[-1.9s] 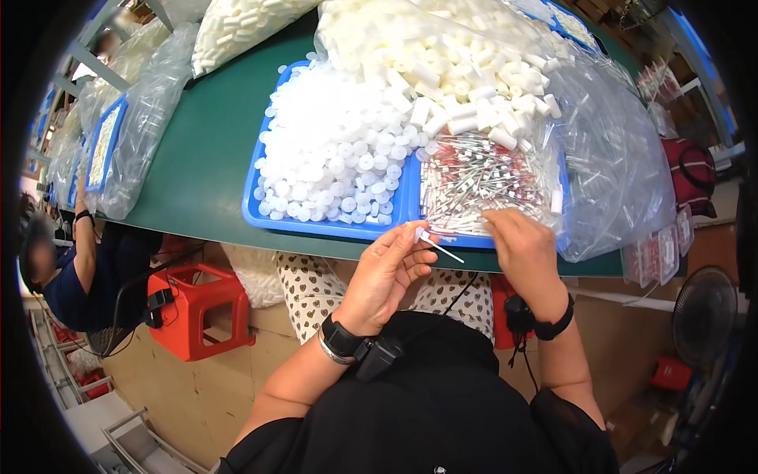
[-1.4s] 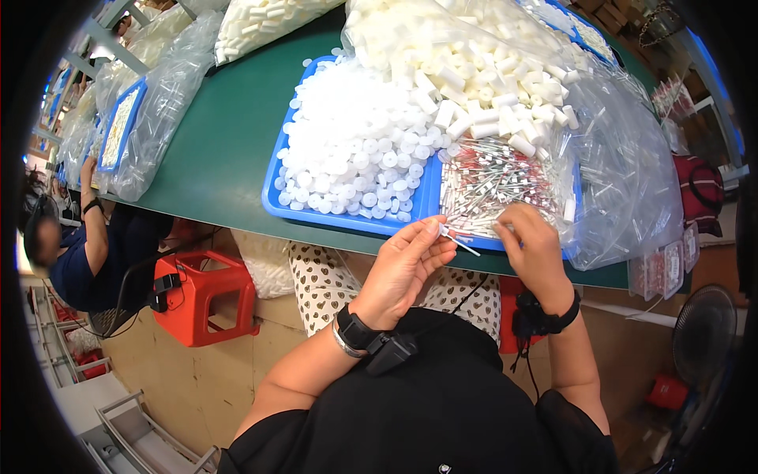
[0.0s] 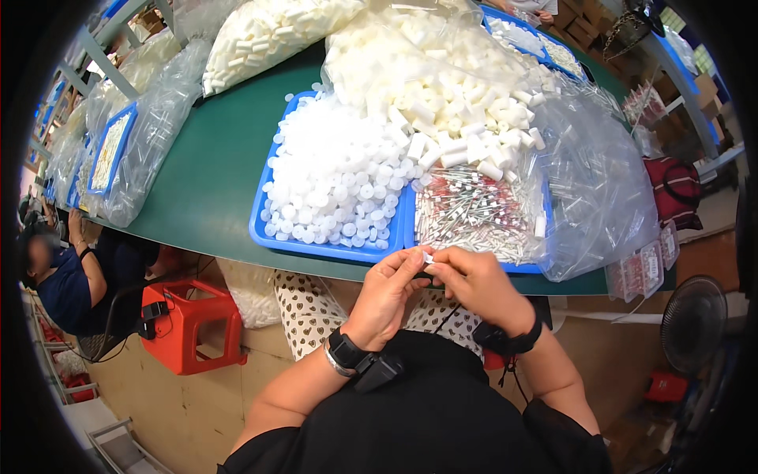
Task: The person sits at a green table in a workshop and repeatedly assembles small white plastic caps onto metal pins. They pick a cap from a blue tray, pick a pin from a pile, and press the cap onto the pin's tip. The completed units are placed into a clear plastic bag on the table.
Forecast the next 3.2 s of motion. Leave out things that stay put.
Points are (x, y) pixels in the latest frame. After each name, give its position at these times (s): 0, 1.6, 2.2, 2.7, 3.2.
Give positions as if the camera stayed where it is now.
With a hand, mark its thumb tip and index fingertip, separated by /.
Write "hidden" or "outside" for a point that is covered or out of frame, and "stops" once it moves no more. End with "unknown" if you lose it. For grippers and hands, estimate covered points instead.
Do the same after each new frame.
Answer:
translucent round plastic cap: (424, 256) (425, 277) (407, 256) (410, 259) (422, 270)
metal pin with white head: (430, 261) (426, 294) (424, 262) (425, 263) hidden
white plastic cylinder: (490, 171) (443, 291) (450, 276) (448, 272) (437, 274)
left hand: (413, 252)/(427, 248) (415, 265)/(429, 268) (400, 253)/(409, 244) (406, 259)/(415, 247) (416, 269)/(425, 258)
right hand: (438, 264)/(437, 259) (434, 303)/(446, 292) (438, 286)/(455, 277) (444, 286)/(457, 265) (438, 286)/(447, 275)

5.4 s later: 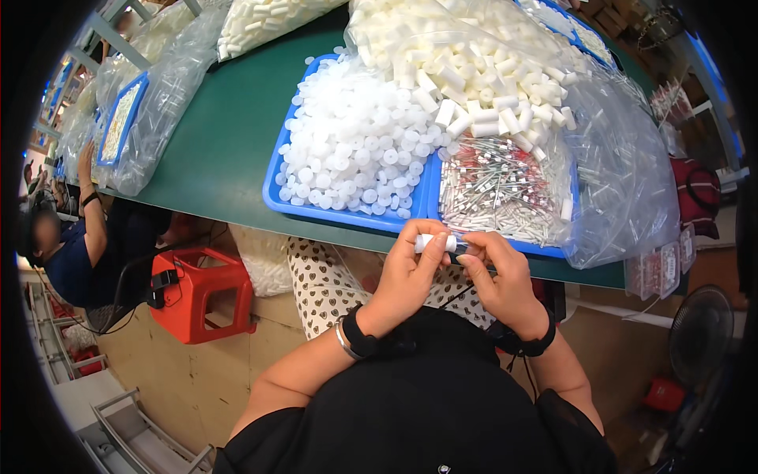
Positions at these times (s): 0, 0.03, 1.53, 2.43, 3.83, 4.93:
white plastic cylinder: (439, 243) (439, 244) (425, 260) (416, 275) hidden hidden
left hand: (440, 237)/(444, 231) (442, 241)/(445, 232) (409, 236)/(444, 229) (400, 247)/(436, 242) (409, 214)/(408, 212) (415, 204)/(431, 202)
right hand: (460, 264)/(464, 243) (460, 264)/(464, 243) (423, 267)/(428, 248) (417, 264)/(407, 280) (509, 198)/(509, 190) (469, 242)/(473, 237)

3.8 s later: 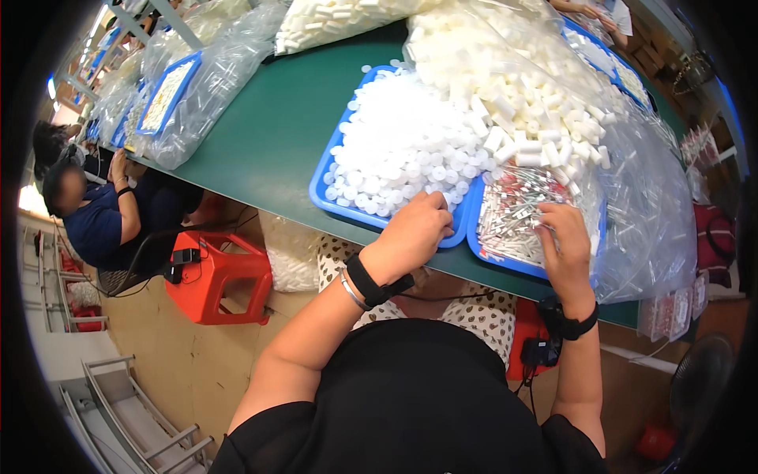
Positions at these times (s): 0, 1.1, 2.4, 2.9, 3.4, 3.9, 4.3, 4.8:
translucent round plastic cap: hidden (467, 230) (474, 247) (485, 258) (484, 256) (478, 245) (477, 238) (474, 238)
metal pin with white head: hidden (495, 250) (500, 263) (492, 262) (490, 265) (495, 261) (497, 250) (494, 250)
left hand: (448, 231)/(447, 228) (458, 221)/(472, 221) (468, 243)/(482, 239) (475, 252)/(492, 251) (473, 249)/(488, 248) (469, 241)/(481, 237) (469, 233)/(480, 230) (468, 236)/(479, 230)
right hand: (544, 226)/(545, 219) (504, 263)/(507, 259) (506, 270)/(510, 271) (494, 270)/(497, 270) (495, 268)/(498, 265) (531, 252)/(535, 255) (523, 260)/(530, 256) (515, 264)/(522, 259)

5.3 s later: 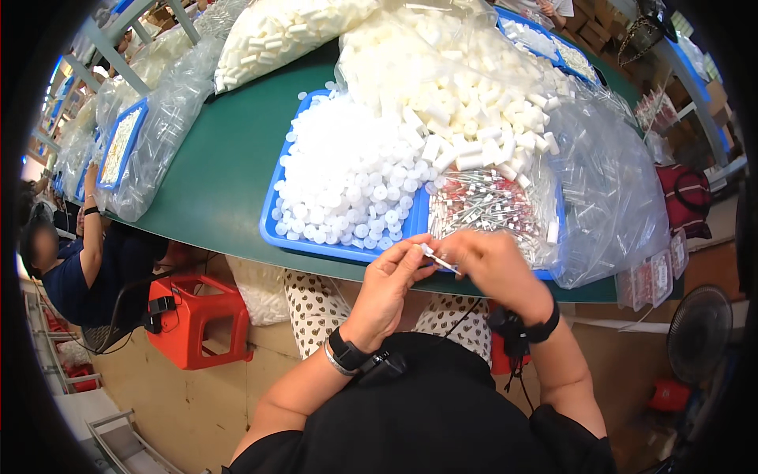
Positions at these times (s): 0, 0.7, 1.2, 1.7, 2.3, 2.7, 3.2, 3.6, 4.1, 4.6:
translucent round plastic cap: (424, 248) (423, 247) (435, 257) (438, 264) (429, 274) (419, 270) (412, 270) (408, 275) hidden hidden
metal pin with white head: (442, 262) (440, 266) (448, 275) (453, 285) (459, 297) (456, 282) (452, 274) hidden hidden hidden
white plastic cylinder: hidden (462, 222) (454, 271) (446, 278) (447, 286) (440, 277) (435, 273) (428, 274) (435, 292) (436, 282)
left hand: (415, 246)/(427, 235) (413, 243)/(433, 237) (426, 254)/(440, 248) (428, 264)/(440, 253) (443, 272)/(443, 271) (432, 262)/(446, 269) (429, 263)/(438, 261) (429, 274)/(432, 263) (450, 297)/(458, 263) (418, 265)/(447, 253)
right hand: (455, 239)/(453, 240) (468, 232)/(469, 216) (449, 281)/(457, 273) (456, 273)/(459, 271) (538, 194)/(544, 192) (558, 187)/(561, 164) (456, 293)/(457, 267) (446, 291)/(450, 268) (439, 303)/(441, 287) (433, 291)/(437, 274)

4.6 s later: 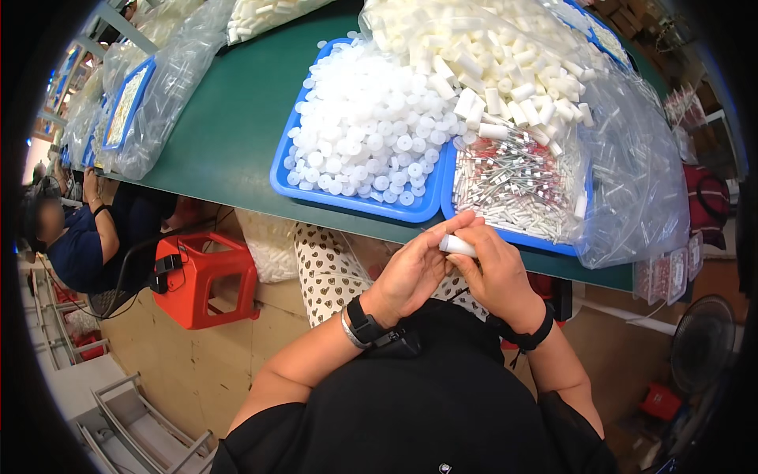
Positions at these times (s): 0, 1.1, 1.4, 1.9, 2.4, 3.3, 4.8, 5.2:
white plastic cylinder: (458, 245) (445, 235) (443, 237) (429, 263) (423, 263) hidden hidden hidden
left hand: (441, 224)/(471, 214) (418, 213)/(456, 202) (416, 219)/(452, 206) (420, 234)/(455, 227) (411, 238)/(447, 233) (404, 208)/(406, 192) (434, 217)/(458, 219) (434, 218)/(451, 221)
right hand: (455, 255)/(461, 236) (437, 241)/(444, 225) (435, 242)/(439, 232) (431, 255)/(421, 266) (420, 267)/(421, 258) (487, 222)/(488, 211) (492, 248)/(495, 241) (490, 248)/(493, 241)

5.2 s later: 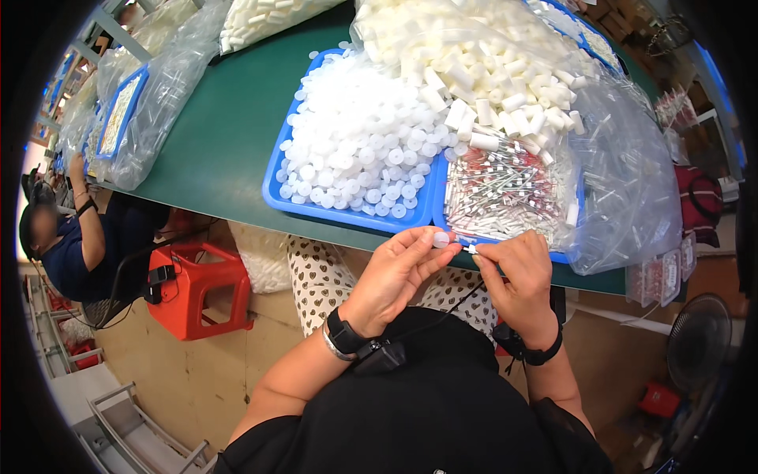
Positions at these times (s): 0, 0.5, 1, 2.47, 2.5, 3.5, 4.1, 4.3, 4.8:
translucent round plastic cap: (441, 239) (446, 242) (454, 248) (452, 234) (451, 233) (439, 225) (459, 251) (455, 258) (450, 261)
metal pin with white head: (470, 249) (469, 250) (461, 251) (463, 240) (463, 240) (458, 245) (477, 281) (482, 292) (488, 278)
white plastic cylinder: (484, 141) (484, 141) (484, 141) (484, 141) (484, 141) (469, 235) (468, 267) stops
left hand: (426, 231)/(443, 233) (436, 239)/(449, 231) (447, 248)/(463, 244) (440, 233)/(451, 215) (444, 235)/(454, 216) (427, 223)/(446, 213) (454, 253)/(465, 237) (466, 266)/(470, 243) (468, 259)/(476, 258)
right hand: (482, 259)/(484, 252) (482, 260)/(484, 253) (472, 265)/(471, 251) (475, 244)/(475, 245) (473, 244)/(470, 247) (472, 246)/(471, 230) (472, 266)/(477, 259) (522, 227)/(520, 223) (587, 183)/(594, 177)

